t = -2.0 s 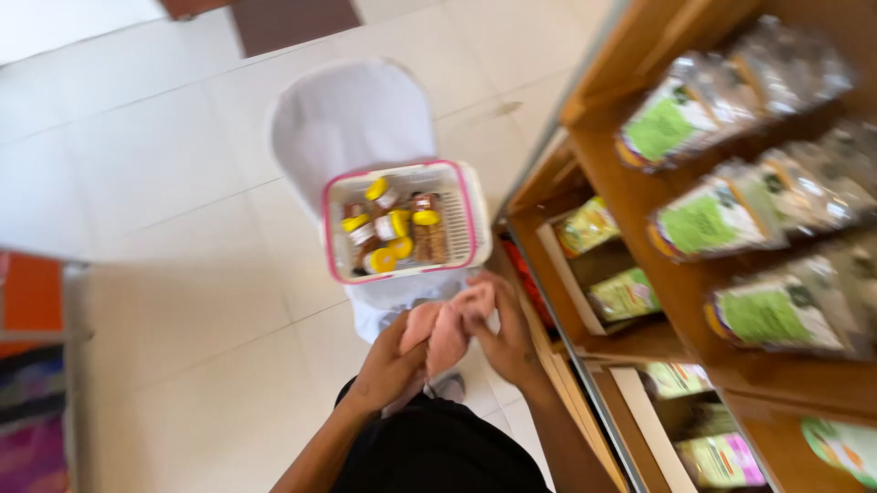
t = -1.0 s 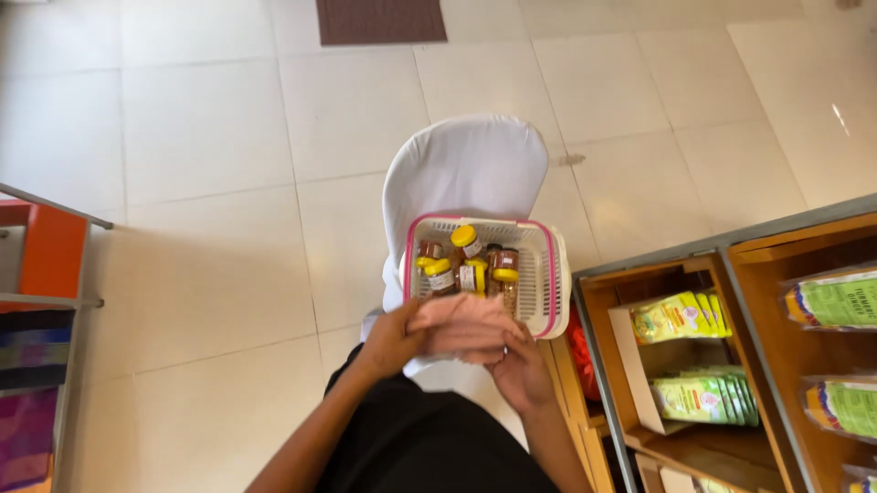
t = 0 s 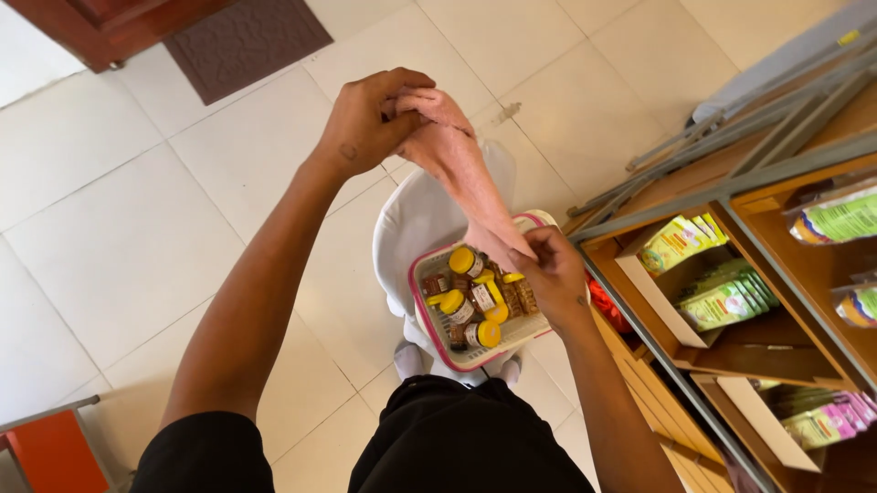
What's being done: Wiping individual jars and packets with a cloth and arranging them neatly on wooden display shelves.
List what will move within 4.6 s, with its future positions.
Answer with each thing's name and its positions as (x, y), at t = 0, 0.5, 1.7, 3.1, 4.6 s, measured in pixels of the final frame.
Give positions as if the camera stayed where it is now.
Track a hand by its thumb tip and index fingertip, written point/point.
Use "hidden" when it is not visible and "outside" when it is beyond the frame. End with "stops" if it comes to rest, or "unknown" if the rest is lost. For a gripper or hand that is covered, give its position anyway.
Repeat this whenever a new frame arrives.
pink cloth: (459, 164) (414, 181) stops
off-white wiping cloth: hidden hidden (527, 332) (535, 377) outside
yellow-lidded chili jar: (458, 307) (458, 307) (458, 307) (467, 302) outside
left hand: (418, 118)/(424, 83) (414, 292)/(417, 278) (523, 347)/(526, 344) (475, 315)/(466, 274) outside/(852, 450)
right hand: (518, 253)/(525, 242) (520, 371)/(520, 363) (563, 346)/(546, 336) (551, 366)/(544, 364) outside

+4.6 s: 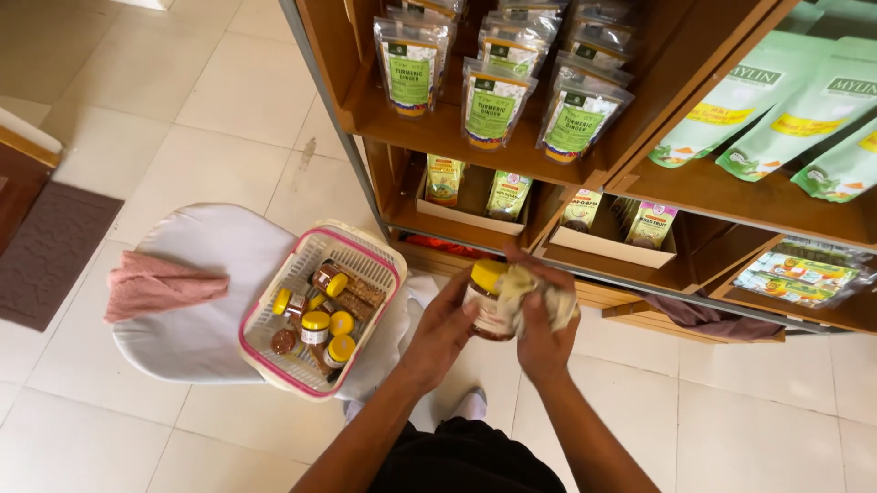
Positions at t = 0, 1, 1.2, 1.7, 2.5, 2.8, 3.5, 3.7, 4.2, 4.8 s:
off-white wiping cloth: (537, 296) outside outside outside (340, 329) (351, 323) (297, 258) (333, 243) (374, 206) (408, 201)
yellow-lidded chili jar: (491, 299) outside outside outside stops
yellow-lidded chili jar: (338, 351) (338, 351) (338, 351) (338, 351) (338, 351) (332, 353) (336, 299) (353, 278) (377, 239) (399, 244)
left hand: (470, 301)/(482, 266) outside outside outside (318, 341)/(310, 342) (323, 344)/(292, 342) (329, 286)/(307, 259) (341, 274)/(318, 236) (360, 238)/(334, 178) (388, 236)/(365, 184)
right hand: (525, 297)/(526, 267) outside outside outside (323, 324)/(328, 322) (336, 322)/(341, 319) (296, 274)/(291, 256) (330, 237)/(324, 231) (369, 199)/(369, 188) (405, 181)/(396, 182)

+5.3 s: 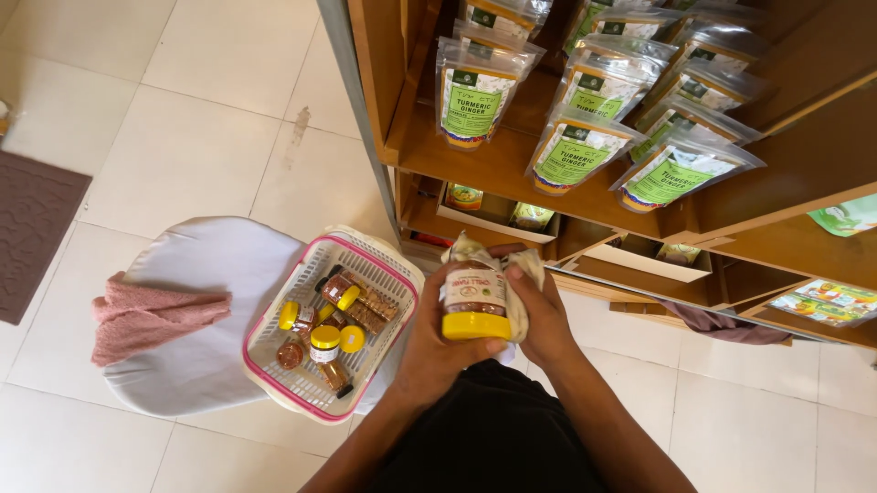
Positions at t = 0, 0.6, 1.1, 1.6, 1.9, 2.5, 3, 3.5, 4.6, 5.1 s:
off-white wiping cloth: (518, 281) (541, 284) (550, 283) (576, 317) (724, 293) hidden hidden hidden outside (364, 329)
yellow-lidded chili jar: (476, 303) (501, 326) (506, 284) (518, 281) (672, 248) hidden hidden hidden outside hidden
left hand: (506, 348)/(463, 264) (510, 365)/(490, 278) (477, 286)/(471, 245) (477, 260)/(531, 266) (589, 249)/(595, 209) unknown
right hand: (514, 268)/(497, 255) (534, 261)/(519, 260) (518, 284)/(521, 252) (555, 316)/(567, 304) (607, 312)/(710, 180) unknown

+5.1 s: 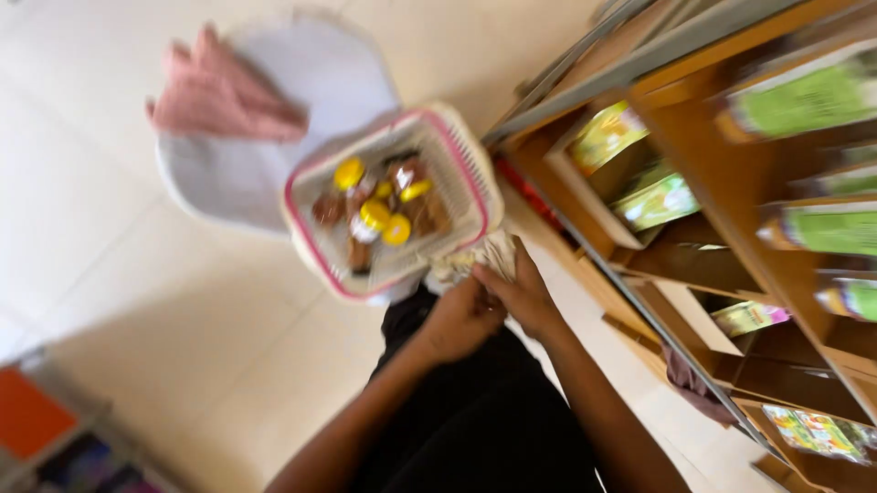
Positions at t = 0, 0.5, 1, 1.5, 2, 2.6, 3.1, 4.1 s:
off-white wiping cloth: (477, 260) (449, 265) (486, 289) (526, 283) (698, 352) (769, 403) (790, 413) (785, 390)
yellow-lidded chili jar: (395, 230) (395, 230) (404, 221) (498, 277) (649, 326) (694, 352) (720, 371) (719, 383)
left hand: (503, 312)/(503, 292) (397, 243)/(401, 219) (405, 236)/(412, 214) (508, 304)/(503, 253) (640, 317)/(646, 273) (657, 315)/(680, 314) (695, 327)/(720, 321) (721, 410)/(713, 345)
right hand: (478, 268)/(486, 240) (442, 268)/(454, 255) (474, 297)/(487, 280) (515, 303)/(527, 279) (673, 346)/(712, 320) (741, 400)/(786, 377) (775, 415)/(802, 379) (785, 387)/(770, 360)

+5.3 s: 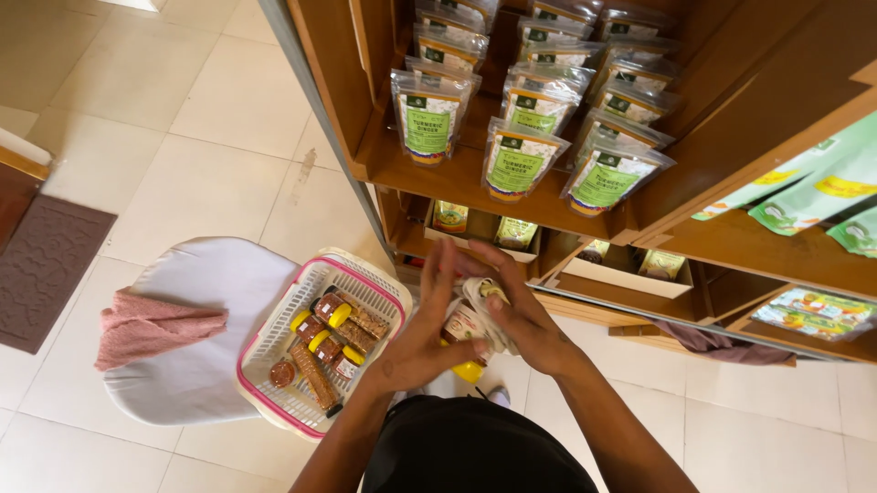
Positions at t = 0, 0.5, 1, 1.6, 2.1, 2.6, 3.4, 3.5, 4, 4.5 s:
off-white wiping cloth: (488, 307) (502, 294) (563, 281) outside outside outside (399, 306) (347, 334) (375, 366) (396, 370)
yellow-lidded chili jar: (466, 342) (453, 303) (507, 260) outside outside outside hidden hidden hidden hidden
left hand: (481, 343)/(446, 239) (426, 276)/(446, 260) (502, 312)/(453, 229) (821, 56)/outside unknown
right hand: (489, 296)/(469, 244) (491, 300)/(491, 269) (516, 293)/(548, 231) (833, 15)/outside unknown

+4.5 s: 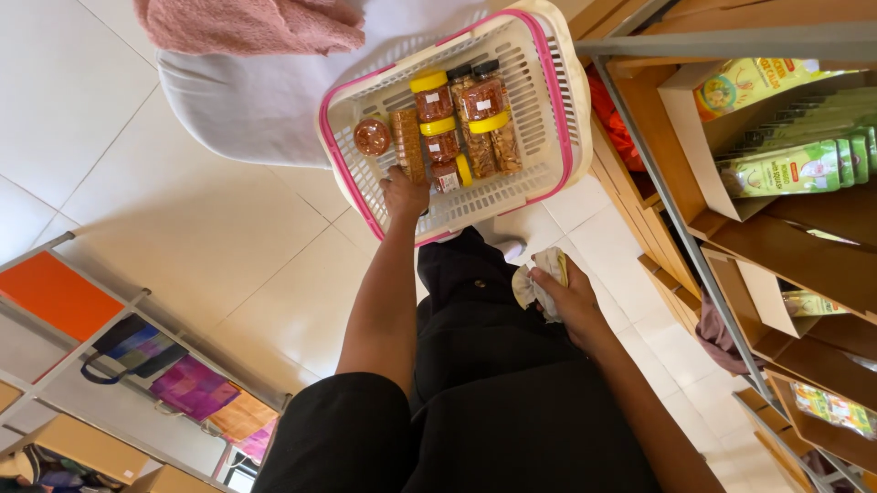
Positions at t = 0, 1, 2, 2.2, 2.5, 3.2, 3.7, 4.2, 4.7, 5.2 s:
off-white wiping cloth: (541, 282) (550, 368) (715, 403) (740, 403) (796, 429) outside outside outside outside outside
tall black-capped bottle of golden grains: (408, 151) (559, 252) (653, 418) (668, 431) (694, 462) (716, 464) (755, 422) outside outside (760, 447)
left hand: (427, 182)/(392, 170) (543, 279)/(546, 238) (674, 425)/(683, 376) (699, 462)/(710, 405) outside/(741, 445) (723, 440)/(741, 427) (674, 391)/(703, 377) (761, 485)/(782, 452) outside/(772, 472) (718, 416)/(752, 423)
right hand: (534, 270)/(534, 259) (535, 388)/(531, 363) (753, 391)/(745, 382) (794, 391)/(788, 379) (870, 426)/(855, 402) outside outside outside outside outside

